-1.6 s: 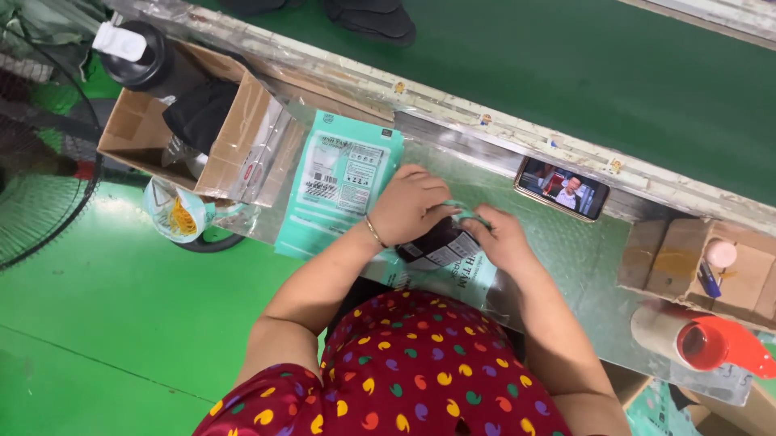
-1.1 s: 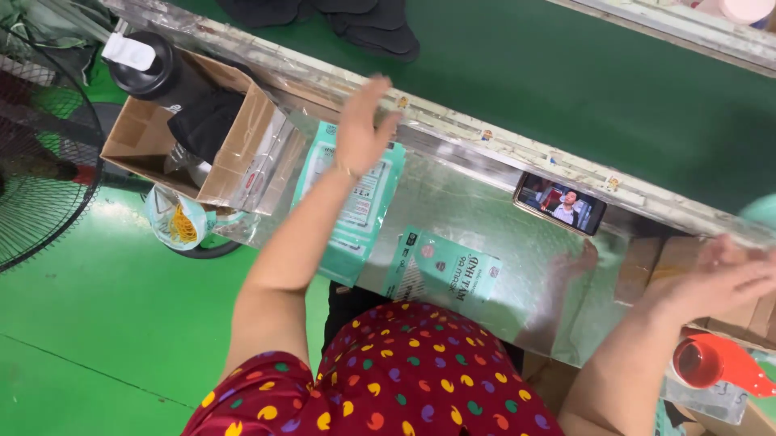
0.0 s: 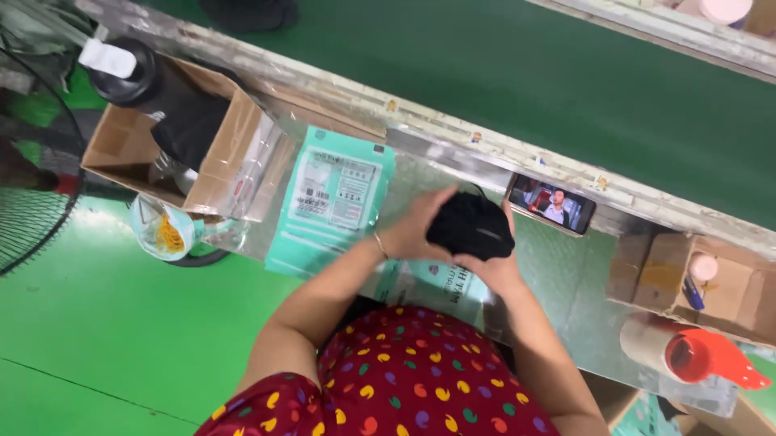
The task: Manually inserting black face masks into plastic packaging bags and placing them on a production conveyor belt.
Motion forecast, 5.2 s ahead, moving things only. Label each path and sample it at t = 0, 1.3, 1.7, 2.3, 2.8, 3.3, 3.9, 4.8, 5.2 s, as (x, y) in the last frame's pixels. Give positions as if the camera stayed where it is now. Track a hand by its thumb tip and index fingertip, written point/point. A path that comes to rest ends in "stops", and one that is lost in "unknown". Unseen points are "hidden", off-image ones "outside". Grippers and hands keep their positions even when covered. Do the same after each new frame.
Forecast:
stack of black face masks: (470, 226) (461, 237) (463, 227) (475, 215) (424, 249) (428, 253) (483, 217) hidden hidden
teal plastic packaging bag: (336, 193) (340, 198) (347, 174) (406, 228) (423, 249) (442, 255) (483, 225) hidden hidden
stack of black face masks: hidden hidden hidden hidden (358, 25) (358, 25) (358, 25) (494, 159) (469, 223)
left hand: (449, 251)/(453, 180) (352, 152)/(344, 144) (388, 176)/(387, 169) (433, 203)/(440, 186) (454, 209)/(455, 210) (449, 224)/(447, 215) (427, 173)/(422, 156) (439, 185)/(464, 179) (434, 247)/(444, 180)
right hand: (458, 242)/(478, 207) (467, 241)/(472, 217) (461, 251)/(461, 227) (449, 234)/(453, 207) (444, 258)/(440, 251) (454, 234)/(462, 211) (546, 233)/(540, 231) (487, 213)/(500, 167) (467, 249)/(489, 204)

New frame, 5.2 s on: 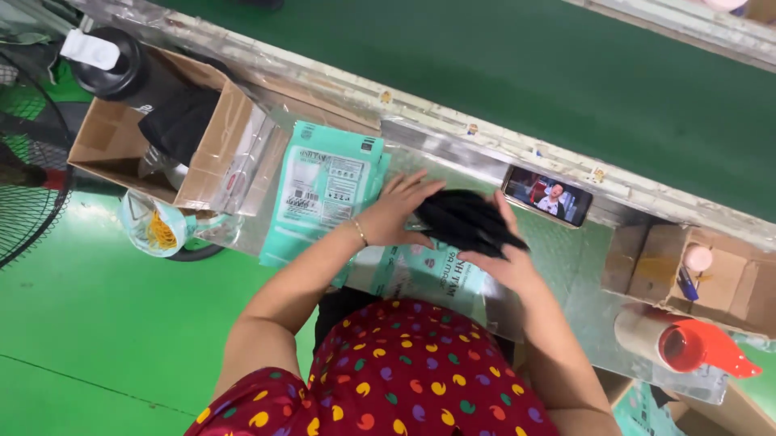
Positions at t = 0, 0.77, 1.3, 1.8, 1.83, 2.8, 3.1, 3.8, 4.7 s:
stack of black face masks: (468, 222) (455, 221) (454, 223) (461, 225) (458, 224) (433, 219) (410, 251) (417, 263) hidden
teal plastic packaging bag: (325, 189) (325, 189) (336, 191) (341, 186) (352, 194) (387, 261) (399, 266) (406, 290) hidden
left hand: (433, 246)/(443, 179) (433, 242)/(457, 204) (342, 151)/(332, 136) (386, 183)/(387, 178) (393, 196)/(398, 190) (417, 194)/(414, 197) (436, 204)/(430, 204) (438, 232)/(433, 223) (384, 54)/outside
right hand: (465, 247)/(488, 203) (446, 240)/(468, 193) (458, 245)/(459, 222) (447, 242)/(449, 223) (446, 240)/(447, 223) (442, 242)/(437, 232) (440, 253)/(441, 251) (451, 243)/(459, 241) (467, 238)/(470, 225)

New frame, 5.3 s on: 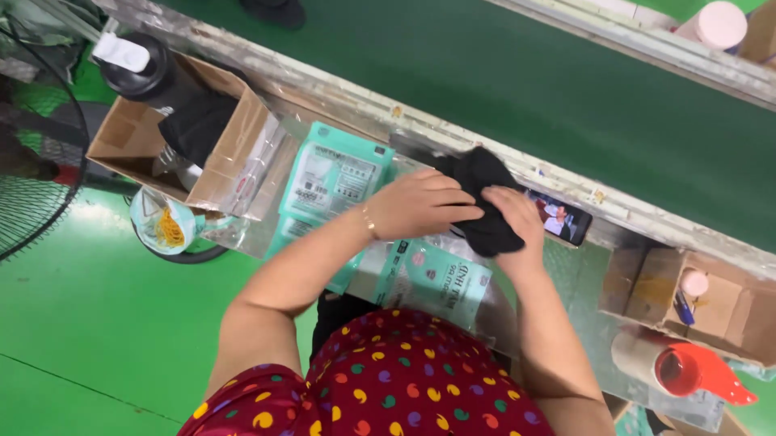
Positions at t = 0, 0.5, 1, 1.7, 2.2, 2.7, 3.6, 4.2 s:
stack of black face masks: (485, 200) (463, 230) (463, 240) (464, 218) (463, 218) (419, 259) (422, 259) (715, 195)
teal plastic packaging bag: (335, 179) (335, 179) (335, 179) (368, 191) (404, 260) (413, 257) (517, 273) (722, 200)
left hand: (444, 223)/(460, 215) (443, 264)/(450, 187) (390, 182)/(400, 171) (402, 204)/(409, 198) (424, 205)/(421, 183) (441, 220)/(442, 216) (441, 235)/(440, 227) (394, 213)/(390, 182)
right hand: (479, 228)/(494, 191) (443, 252)/(504, 197) (465, 235)/(463, 209) (453, 244)/(457, 235) (448, 232)/(453, 209) (437, 262)/(434, 253) (447, 240)/(451, 233) (681, 239)/(671, 235)

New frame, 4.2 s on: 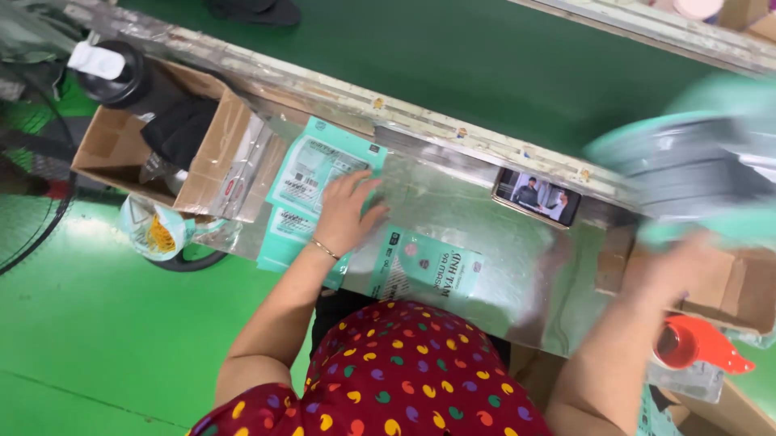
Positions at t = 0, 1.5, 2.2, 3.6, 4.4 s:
stack of black face masks: hidden (339, 9) (335, 3) (430, 257) (425, 260)
left hand: (383, 213)/(378, 182) (356, 212)/(345, 178) (371, 59)/(345, 5) (415, 240)/(416, 204) (406, 235)/(409, 203)
right hand: (668, 221)/(658, 219) (687, 265)/(678, 237) (419, 242)/(419, 234) (432, 257)/(449, 213) (431, 253)/(429, 226)

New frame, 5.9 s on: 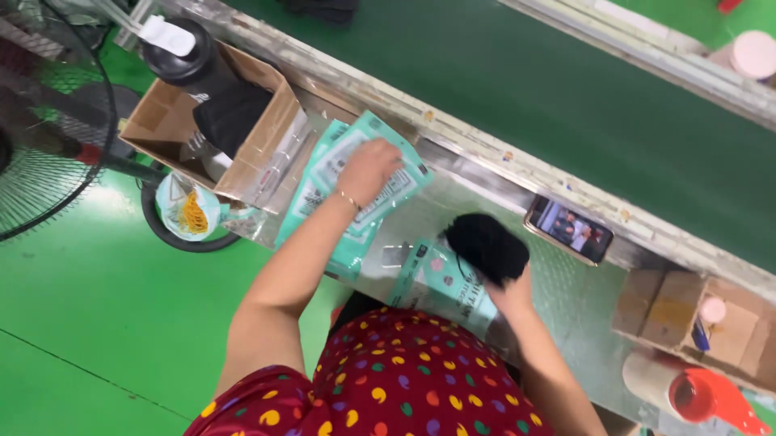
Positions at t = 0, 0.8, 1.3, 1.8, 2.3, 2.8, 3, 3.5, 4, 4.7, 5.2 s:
stack of black face masks: (487, 247) (482, 261) (441, 268) (451, 285) (744, 248) hidden hidden hidden hidden hidden hidden
teal plastic packaging bag: (373, 167) (456, 262) (459, 270) (472, 285) (746, 255) hidden hidden hidden hidden hidden hidden
stack of black face masks: hidden hidden (427, 37) (427, 37) (427, 37) (476, 115) (516, 264) (466, 271) (493, 255) (495, 251) (484, 248)
teal plastic packaging bag: (318, 188) (318, 188) (318, 188) (318, 188) (318, 188) (318, 188) (318, 188) (318, 188) (348, 199) (426, 216) (439, 247)
left hand: (399, 167)/(397, 158) (462, 237)/(460, 232) (477, 222)/(465, 221) (481, 260)/(477, 254) (444, 117)/(438, 71) (457, 150)/(469, 148) (464, 267)/(495, 238) (445, 258)/(461, 217) (368, 171)/(357, 160) (431, 240)/(447, 235) (454, 227)/(454, 217)
right hand: (470, 266)/(479, 249) (466, 279)/(469, 254) (465, 286)/(467, 275) (481, 266)/(483, 260) (688, 293)/(680, 290) (517, 257)/(552, 232) (504, 261)/(509, 237) (459, 274)/(473, 247) (480, 263)/(472, 247) (459, 265)/(465, 256) (463, 265)/(463, 248)

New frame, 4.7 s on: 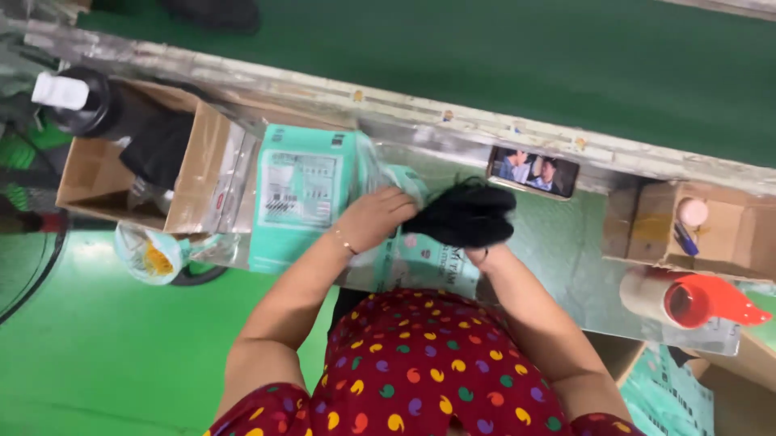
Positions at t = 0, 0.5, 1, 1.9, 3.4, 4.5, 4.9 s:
stack of black face masks: (463, 216) (448, 217) (409, 246) (425, 244) hidden hidden hidden
teal plastic packaging bag: (386, 200) (436, 246) (422, 256) (459, 265) hidden hidden hidden
stack of black face masks: hidden (214, 9) (214, 9) (214, 9) (316, 23) (433, 217) (426, 243)
left hand: (395, 222)/(409, 214) (408, 205)/(405, 196) (421, 200)/(415, 201) (419, 217)/(411, 210) (367, 62)/(326, 13) (407, 238)/(402, 175) (401, 247)/(415, 204)
right hand: (436, 238)/(440, 228) (437, 238)/(434, 220) (438, 245)/(428, 238) (466, 237)/(472, 239) (445, 231)/(448, 227) (423, 257)/(445, 204) (419, 258)/(422, 221)

